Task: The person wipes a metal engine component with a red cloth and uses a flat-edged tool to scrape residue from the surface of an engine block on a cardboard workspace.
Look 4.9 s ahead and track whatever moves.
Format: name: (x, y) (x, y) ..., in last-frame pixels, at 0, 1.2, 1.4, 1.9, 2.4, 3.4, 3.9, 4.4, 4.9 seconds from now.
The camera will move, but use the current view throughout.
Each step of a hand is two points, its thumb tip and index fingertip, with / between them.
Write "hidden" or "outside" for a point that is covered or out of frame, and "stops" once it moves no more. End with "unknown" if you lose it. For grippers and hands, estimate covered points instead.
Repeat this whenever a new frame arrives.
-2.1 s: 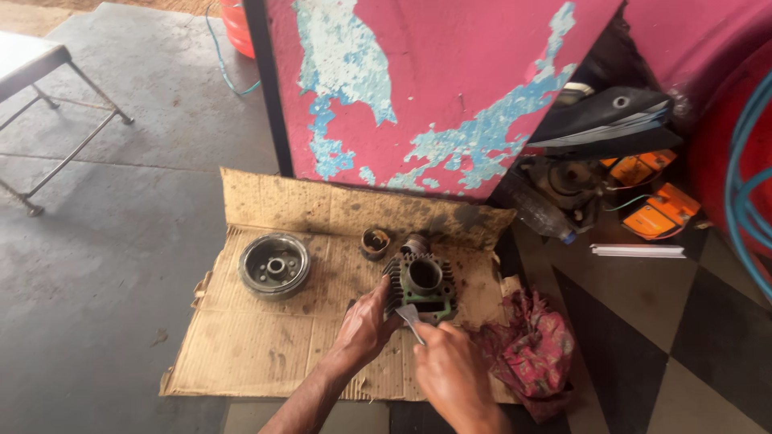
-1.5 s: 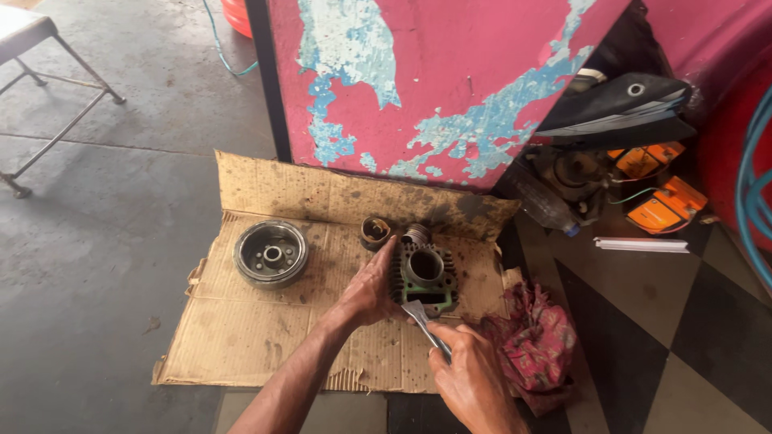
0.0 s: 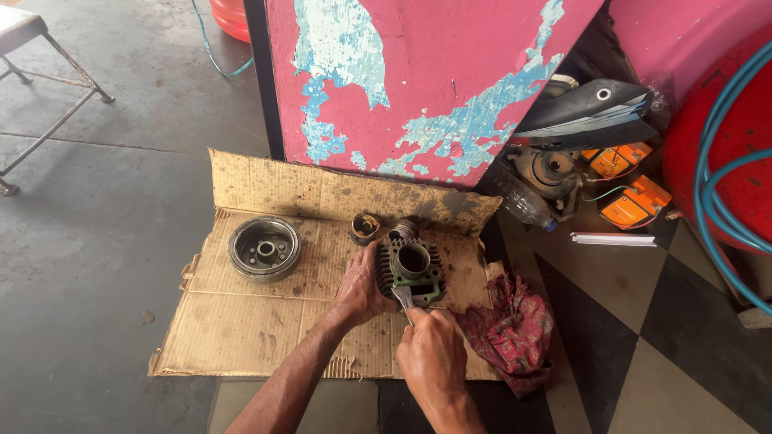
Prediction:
flat metal scraper: (408, 306) (406, 300) (399, 287) (419, 319) (408, 307) (409, 301) (408, 297) (410, 313) (411, 300)
right hand: (412, 327)/(414, 309) (413, 321)/(408, 308) (395, 313)/(395, 297) (420, 338)/(427, 320) (414, 328)/(414, 316) (414, 327)/(413, 312) (417, 325)/(416, 314) (422, 332)/(417, 315) (426, 330)/(419, 317)

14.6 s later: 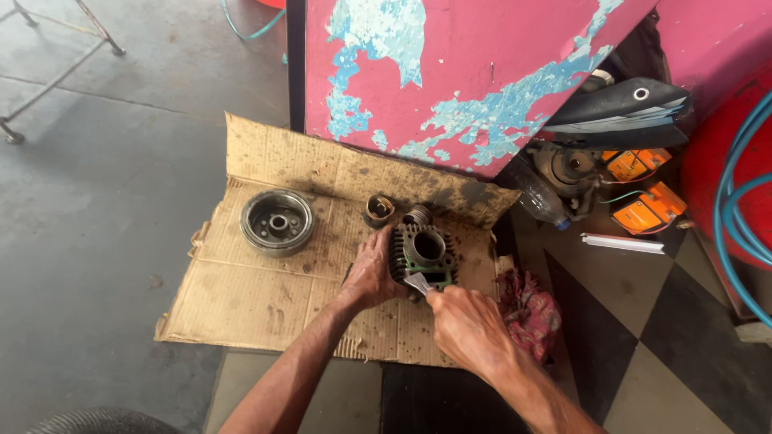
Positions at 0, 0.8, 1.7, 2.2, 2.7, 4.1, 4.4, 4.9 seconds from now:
flat metal scraper: (425, 289) (422, 289) (480, 344) (485, 347) (465, 308) (468, 309) (460, 304) (455, 291)
left hand: (413, 296)/(390, 223) (410, 297)/(387, 223) (400, 258)/(393, 230) (442, 249)/(421, 214) (451, 267)/(414, 227) (442, 299)/(384, 230) stops
right hand: (452, 312)/(441, 301) (442, 307)/(433, 293) (483, 348)/(478, 348) (476, 335)/(470, 345) (460, 298)/(449, 307) (470, 320)/(472, 304) (467, 323)/(469, 306) (464, 305)/(466, 292)

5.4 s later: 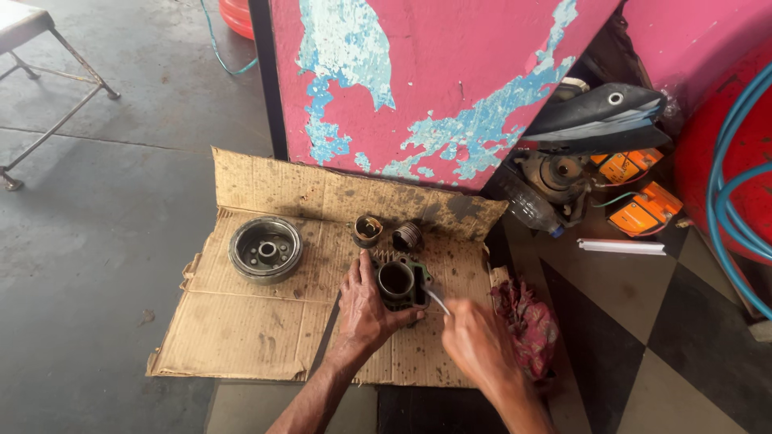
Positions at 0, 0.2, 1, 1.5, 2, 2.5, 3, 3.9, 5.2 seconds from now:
flat metal scraper: (442, 304) (444, 303) (439, 288) (441, 286) (442, 284) (407, 264) (467, 270) (489, 301) (436, 294)
left hand: (422, 318)/(359, 249) (423, 316)/(360, 248) (420, 314)/(359, 248) (417, 314)/(360, 250) (417, 312)/(360, 250) (420, 318)/(366, 250) (414, 323)/(371, 244) (402, 331)/(371, 244) (416, 328)/(363, 251)
right hand: (453, 316)/(452, 303) (455, 317)/(453, 306) (452, 307)/(451, 292) (453, 306)/(450, 288) (451, 297)/(447, 281) (420, 273)/(417, 254) (461, 280)/(462, 281) (482, 315)/(481, 314) (448, 314)/(447, 300)

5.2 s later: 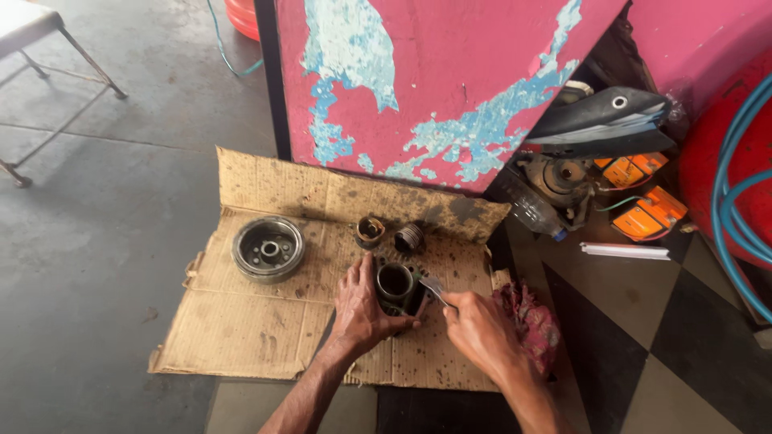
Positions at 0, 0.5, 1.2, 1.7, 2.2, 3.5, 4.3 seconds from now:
flat metal scraper: (439, 293) (447, 293) (446, 286) (449, 287) (482, 283) (440, 321) (425, 320)
finned engine cylinder block: (399, 289) (397, 284) (402, 287) (399, 288) (402, 284) (392, 274) (389, 274)
left hand: (418, 326)/(366, 250) (415, 326)/(364, 250) (418, 325)/(366, 250) (416, 324)/(365, 250) (422, 317)/(366, 248) (401, 321)/(353, 242) (408, 308)/(350, 241)
right hand: (451, 313)/(450, 299) (457, 312)/(453, 298) (463, 301)/(455, 286) (469, 294)/(457, 282) (487, 289)/(476, 286) (445, 337)/(447, 319) (435, 337)/(437, 325)

